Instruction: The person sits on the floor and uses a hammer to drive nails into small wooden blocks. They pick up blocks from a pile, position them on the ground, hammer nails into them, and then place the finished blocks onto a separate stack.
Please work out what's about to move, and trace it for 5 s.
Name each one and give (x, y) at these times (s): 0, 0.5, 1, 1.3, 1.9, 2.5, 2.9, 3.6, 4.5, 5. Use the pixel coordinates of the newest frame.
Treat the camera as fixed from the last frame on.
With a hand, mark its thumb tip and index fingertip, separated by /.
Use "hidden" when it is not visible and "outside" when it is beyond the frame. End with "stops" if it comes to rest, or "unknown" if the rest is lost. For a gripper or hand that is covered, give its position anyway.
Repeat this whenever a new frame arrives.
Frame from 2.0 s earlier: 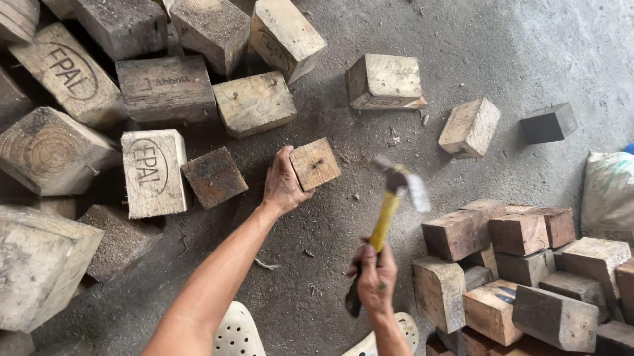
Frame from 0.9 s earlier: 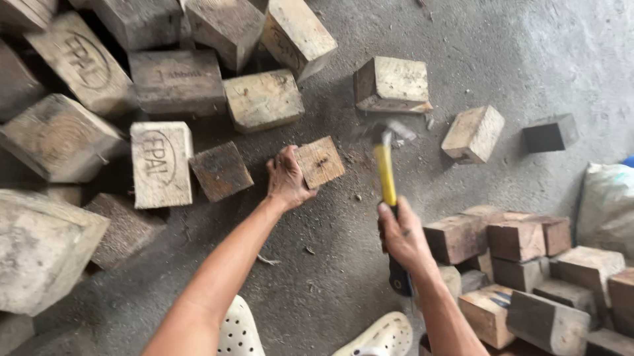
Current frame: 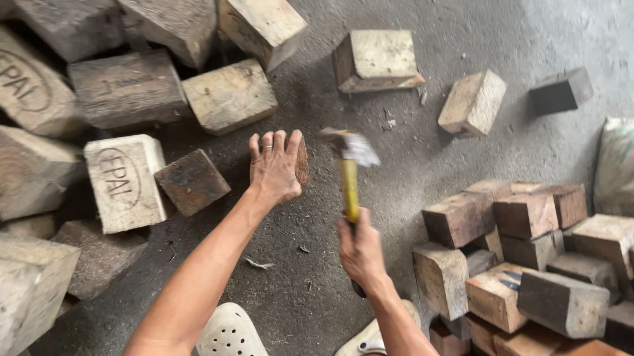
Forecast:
claw hammer with yellow and black handle: (352, 203) (338, 210) (358, 208) (379, 224) (378, 219) (333, 207) (334, 197) (360, 200) (355, 208) (351, 203)
small light orange-brown wooden block: (294, 163) (291, 162) (292, 159) (302, 169) (306, 158) (306, 158) (299, 148) (301, 154) (304, 161) (303, 159)
left hand: (287, 186)/(294, 130) (276, 183)/(291, 135) (287, 187)/(291, 133) (311, 196)/(284, 146) (309, 194)/(280, 146) (301, 197)/(280, 143) (299, 187)/(275, 127) (301, 193)/(272, 141) (306, 199)/(274, 148) (306, 200)/(274, 147)
right hand: (341, 218)/(345, 215) (333, 221)/(339, 224) (348, 219)/(349, 225) (368, 234)/(362, 233) (354, 228)/(347, 232) (329, 230)/(335, 232) (333, 215)/(339, 216) (354, 217)/(354, 219) (353, 219)/(356, 222) (344, 222)/(346, 226)

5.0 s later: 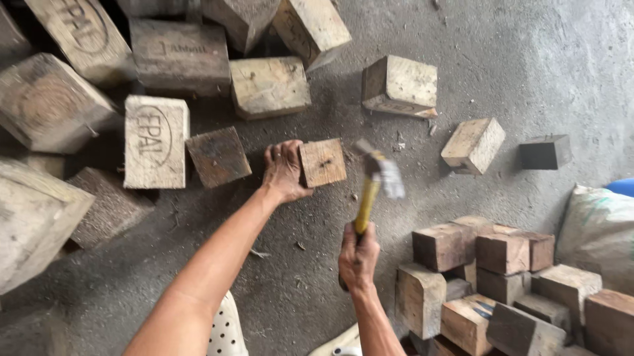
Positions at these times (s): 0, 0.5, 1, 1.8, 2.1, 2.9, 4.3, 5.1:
claw hammer with yellow and black handle: (365, 213) (391, 215) (413, 216) (386, 213) (349, 245) (332, 277) (332, 277) (331, 271)
small light orange-brown wooden block: (321, 163) (321, 166) (324, 166) (324, 164) (328, 173) (440, 262) (488, 282) (493, 288)
left hand: (312, 202)/(298, 145) (314, 204)/(299, 148) (316, 204)/(300, 148) (314, 203)/(300, 147) (312, 197)/(302, 146) (352, 279)/(376, 226) (326, 253)/(337, 223) (247, 192)/(248, 116)
right hand: (352, 229)/(353, 233) (374, 234)/(373, 238) (393, 239)/(388, 239) (343, 239)/(346, 241) (333, 256)/(334, 256) (391, 265)/(421, 231) (462, 279)/(491, 256) (316, 276)/(336, 264)

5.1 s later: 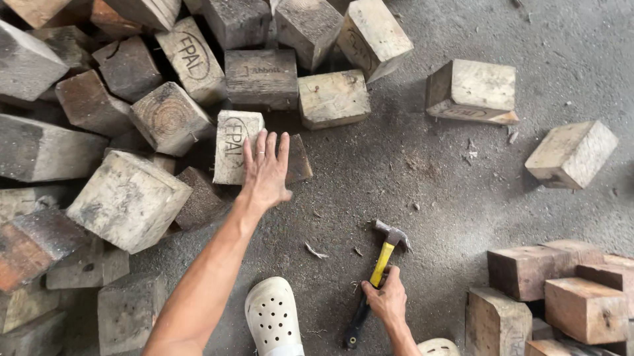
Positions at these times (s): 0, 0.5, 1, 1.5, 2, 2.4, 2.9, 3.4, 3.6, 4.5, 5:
claw hammer with yellow and black handle: (377, 276) (373, 281) (375, 281) (380, 280) (383, 277) (401, 225) (383, 212) (410, 221) (374, 214) (384, 219) (430, 228)
small dark brown rough wooden block: (295, 160) (336, 171) (326, 161) (360, 187) (362, 183) (359, 177) (357, 175) (350, 170) (346, 171) (351, 174) (353, 174)
left hand: (291, 194)/(288, 130) (328, 175)/(311, 162) (305, 170)/(292, 168) (332, 223)/(318, 179) (354, 205)/(346, 151) (356, 202)/(341, 147) (357, 200)/(340, 146) (347, 205)/(329, 155) stops
right hand: (365, 282)/(386, 272) (359, 287)/(381, 276) (363, 286)/(384, 277) (369, 286)/(388, 276) (381, 277)/(377, 271) (387, 233)/(395, 227) (377, 222)/(383, 215) (395, 238)/(394, 228) (376, 230)/(379, 225) (383, 229)/(389, 227) (420, 235)/(408, 227)

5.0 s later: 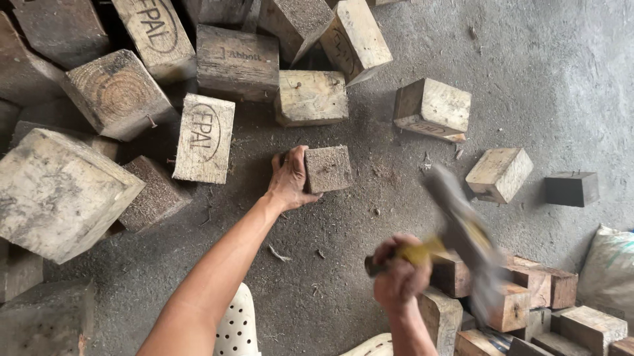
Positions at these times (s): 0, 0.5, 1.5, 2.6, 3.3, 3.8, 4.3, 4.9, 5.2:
claw hammer with yellow and black handle: (424, 251) (427, 239) (406, 163) (399, 167) (415, 189) (435, 191) (470, 195) (533, 282) (429, 200)
right hand: (403, 252)/(390, 240) (404, 243)/(397, 234) (401, 170)/(399, 184) (392, 179)/(396, 187) (408, 206)/(406, 212) (411, 204)/(410, 208) (409, 208)/(405, 210) (420, 233)/(415, 227) (404, 216)/(396, 223)

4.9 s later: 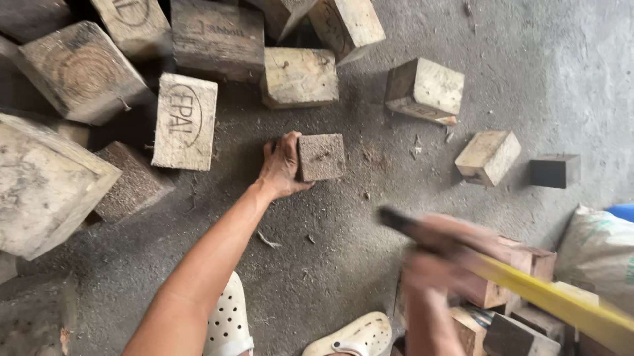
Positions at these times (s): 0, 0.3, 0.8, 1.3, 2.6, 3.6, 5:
claw hammer with yellow and black handle: (525, 285) (421, 194) (367, 212) (352, 218) (362, 240) (385, 195) (389, 209)
small dark brown rough wooden block: (321, 157) (320, 154) (323, 153) (322, 157) (330, 170) (326, 158) (324, 157)
left hand: (312, 194)/(296, 134) (313, 192)/(296, 133) (315, 191)/(305, 137) (314, 191)/(299, 133) (308, 189)/(327, 135) (312, 188)/(303, 129) (311, 190)/(303, 131)
right hand: (412, 230)/(406, 223) (396, 210)/(387, 216) (362, 222)/(364, 222) (342, 222)/(346, 218) (359, 242)/(350, 236) (388, 191)/(386, 201) (385, 221)/(382, 223)

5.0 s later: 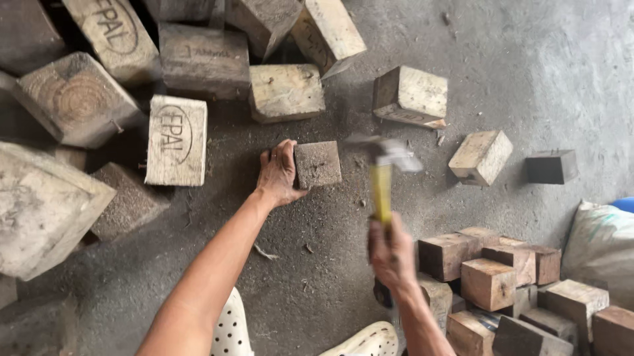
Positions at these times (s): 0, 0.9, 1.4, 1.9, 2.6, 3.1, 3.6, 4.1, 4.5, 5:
claw hammer with yellow and black handle: (382, 208) (361, 199) (378, 206) (376, 210) (471, 239) (542, 250) (557, 259) (454, 219) (352, 240) (353, 273)
small dark brown rough wooden block: (317, 164) (316, 163) (317, 162) (315, 165) (317, 166) (316, 167) (316, 166) (316, 168) (318, 170) (322, 199)
left hand: (308, 198)/(293, 142) (310, 193)/(297, 142) (309, 197)/(294, 141) (308, 194)/(290, 140) (309, 200)/(291, 146) (309, 200)/(291, 146) (309, 201)/(292, 145) (309, 196)/(292, 142) (308, 198)/(291, 145) (321, 228)/(302, 176)
right hand: (379, 220)/(377, 222) (363, 203)/(370, 209) (376, 211)/(368, 215) (374, 210)/(368, 219) (401, 229)/(396, 227) (444, 236)/(430, 229) (419, 234)/(410, 229) (405, 233)/(403, 230) (335, 245)/(338, 247) (337, 252)/(375, 228)

